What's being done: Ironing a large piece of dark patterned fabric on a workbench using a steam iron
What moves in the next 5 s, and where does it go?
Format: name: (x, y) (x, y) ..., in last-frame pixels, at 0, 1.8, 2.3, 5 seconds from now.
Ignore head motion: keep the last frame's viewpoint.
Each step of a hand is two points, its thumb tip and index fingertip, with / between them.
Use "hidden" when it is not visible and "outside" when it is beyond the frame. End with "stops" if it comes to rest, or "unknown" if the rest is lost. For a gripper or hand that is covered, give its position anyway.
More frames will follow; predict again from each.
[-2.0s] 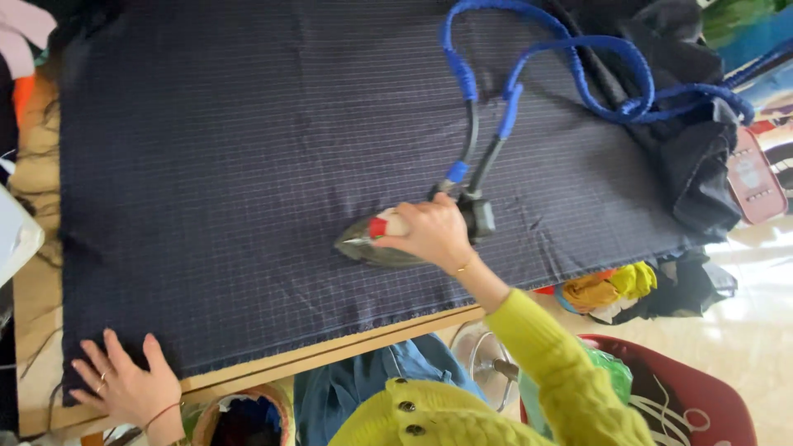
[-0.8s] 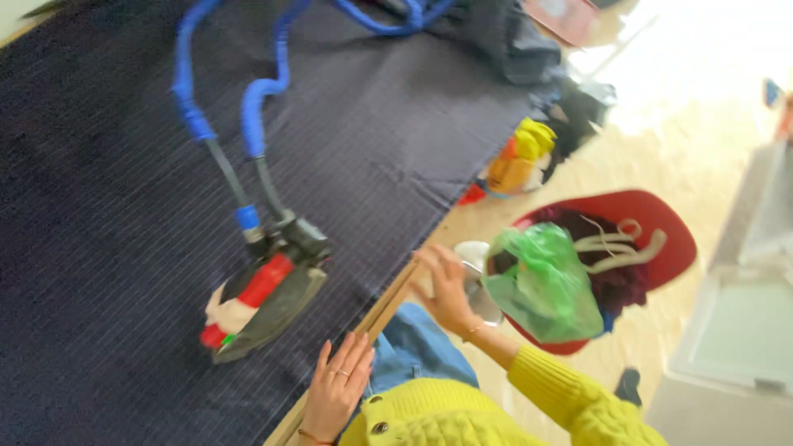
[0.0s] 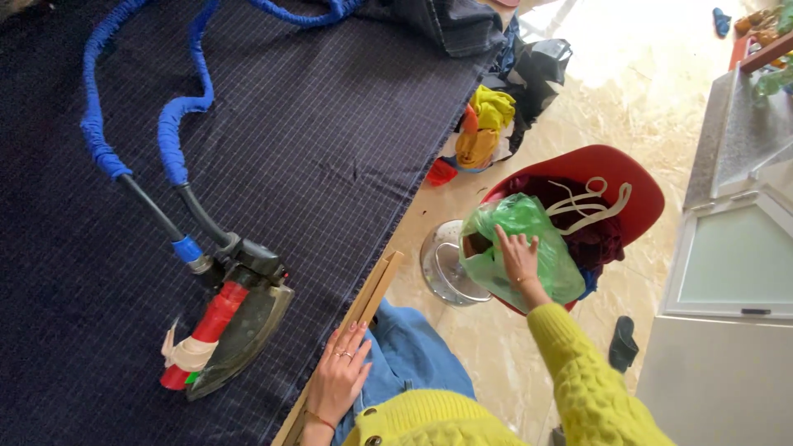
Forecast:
green plastic bag: (520, 254) hidden outside hidden
left hand: (370, 364)/(372, 339) (368, 359)/(361, 345) (354, 350)/(348, 339) (327, 387)/(322, 371)

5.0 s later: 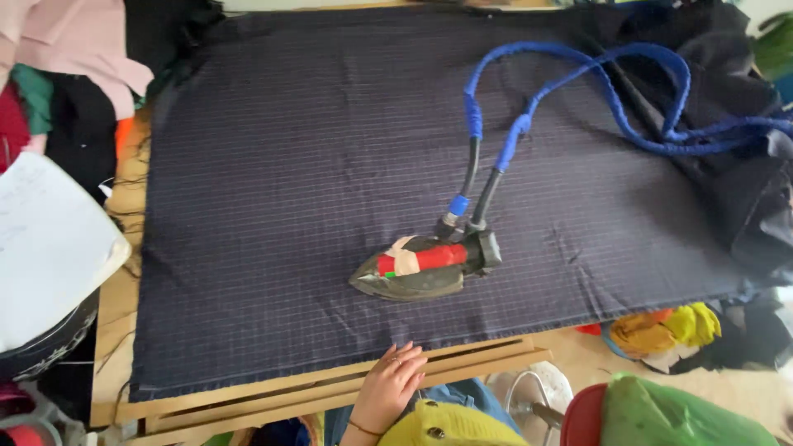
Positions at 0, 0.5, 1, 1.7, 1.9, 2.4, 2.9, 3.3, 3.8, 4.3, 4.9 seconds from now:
steam iron with red handle: (424, 266) (424, 266) (424, 266) (425, 265) (424, 258) (410, 210) (424, 269) (428, 281) stops
left hand: (421, 374)/(426, 359) (409, 376)/(412, 357) (396, 372)/(399, 351) (398, 376)/(400, 356) (401, 367)/(401, 351) (402, 362)/(398, 359) (423, 359)/(420, 348) (428, 361)/(423, 349) (417, 351)/(417, 351) (297, 296)/(267, 280) (183, 343)/(140, 352)

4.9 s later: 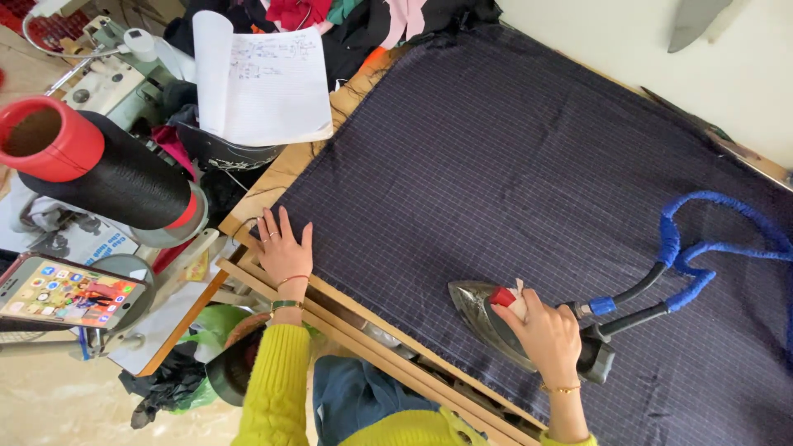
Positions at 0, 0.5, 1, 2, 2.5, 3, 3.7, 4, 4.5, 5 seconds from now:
left hand: (309, 224)/(281, 208) (272, 220)/(262, 229) (266, 223)/(254, 229) (426, 271)/(419, 240) stops

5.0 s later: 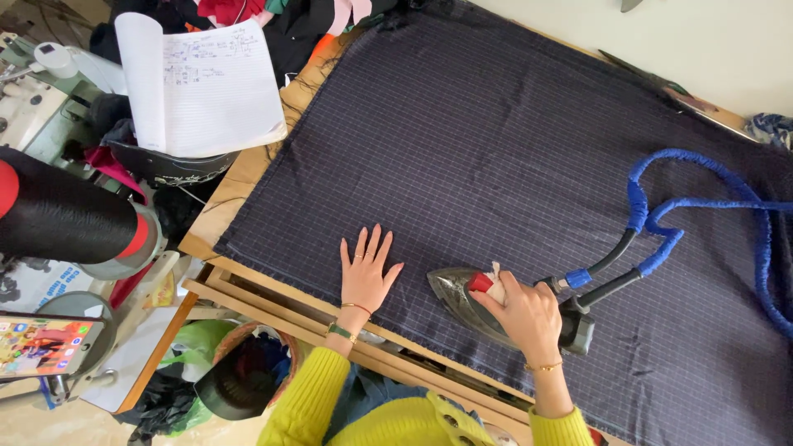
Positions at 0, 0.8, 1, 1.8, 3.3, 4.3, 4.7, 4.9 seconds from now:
steam iron with red handle: (508, 307) (515, 309) (549, 324) (552, 320) (522, 303) stops
left hand: (404, 264)/(392, 233) (405, 264)/(394, 233) (406, 264)/(395, 232) (405, 264)/(395, 233) (480, 385)/(480, 368) stops
right hand: (473, 296)/(501, 281) (486, 306)/(512, 290) (520, 325)/(545, 304) (522, 310)/(550, 300) (482, 292)/(513, 278) (483, 293)/(513, 285) (484, 292)/(511, 280) (484, 294)/(510, 277)

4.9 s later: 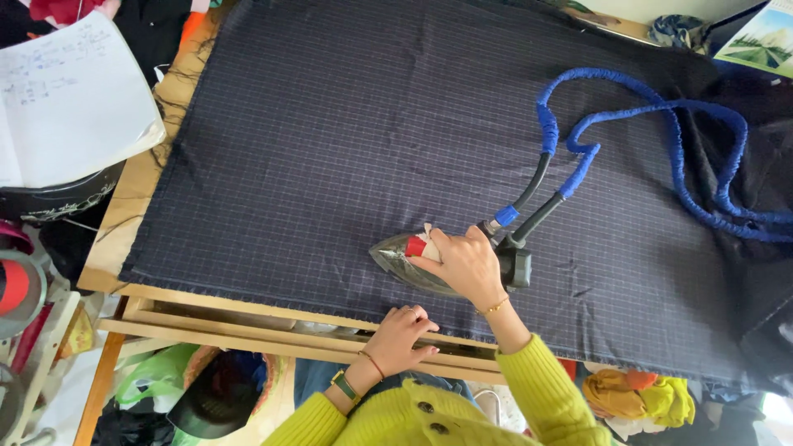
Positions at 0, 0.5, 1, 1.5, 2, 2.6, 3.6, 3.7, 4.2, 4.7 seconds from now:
steam iron with red handle: (450, 261) (448, 262) (454, 264) (524, 298) (517, 300) (462, 292) (465, 293) stops
left hand: (435, 347)/(433, 330) (439, 351)/(436, 329) (440, 350)/(435, 329) (449, 357)/(449, 342) (441, 371)/(444, 348) (440, 372)/(444, 357) (430, 368)/(442, 350) (432, 369)/(443, 351) (436, 369)/(445, 352) (441, 370)/(446, 350)
right hand: (410, 259)/(435, 235) (409, 261)/(436, 237) (416, 267)/(447, 249) (493, 308)/(519, 284) (484, 298)/(516, 288) (423, 299)/(452, 279) (427, 309)/(446, 271) (426, 309)/(449, 275) (427, 310)/(449, 277) (434, 308)/(448, 269)

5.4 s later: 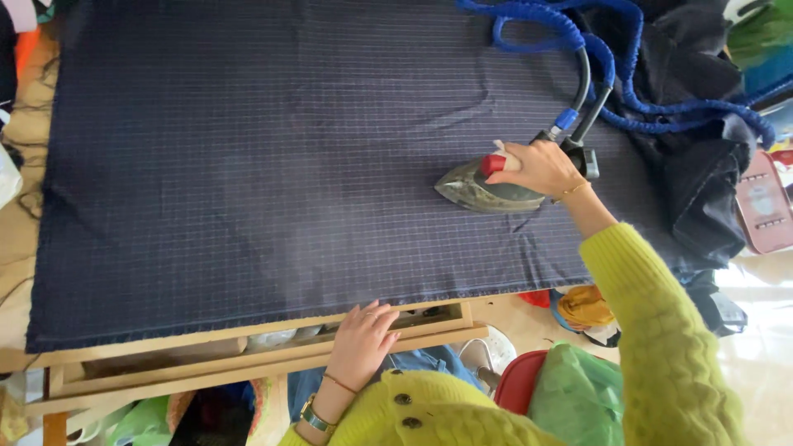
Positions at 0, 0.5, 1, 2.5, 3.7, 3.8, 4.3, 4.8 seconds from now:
steam iron with red handle: (517, 177) (544, 231) (546, 218) (563, 245) (560, 231) (558, 220) (546, 191) (565, 245)
left hand: (397, 334)/(396, 314) (421, 275)/(415, 240) (425, 272)/(420, 236) (438, 270)/(432, 234) stops
right hand: (488, 180)/(502, 157) (518, 243)/(538, 220) (518, 218)/(547, 200) (533, 257)/(559, 236) (529, 239)/(557, 216) (526, 223)/(555, 202) (516, 180)/(543, 170) (536, 260)/(561, 236)

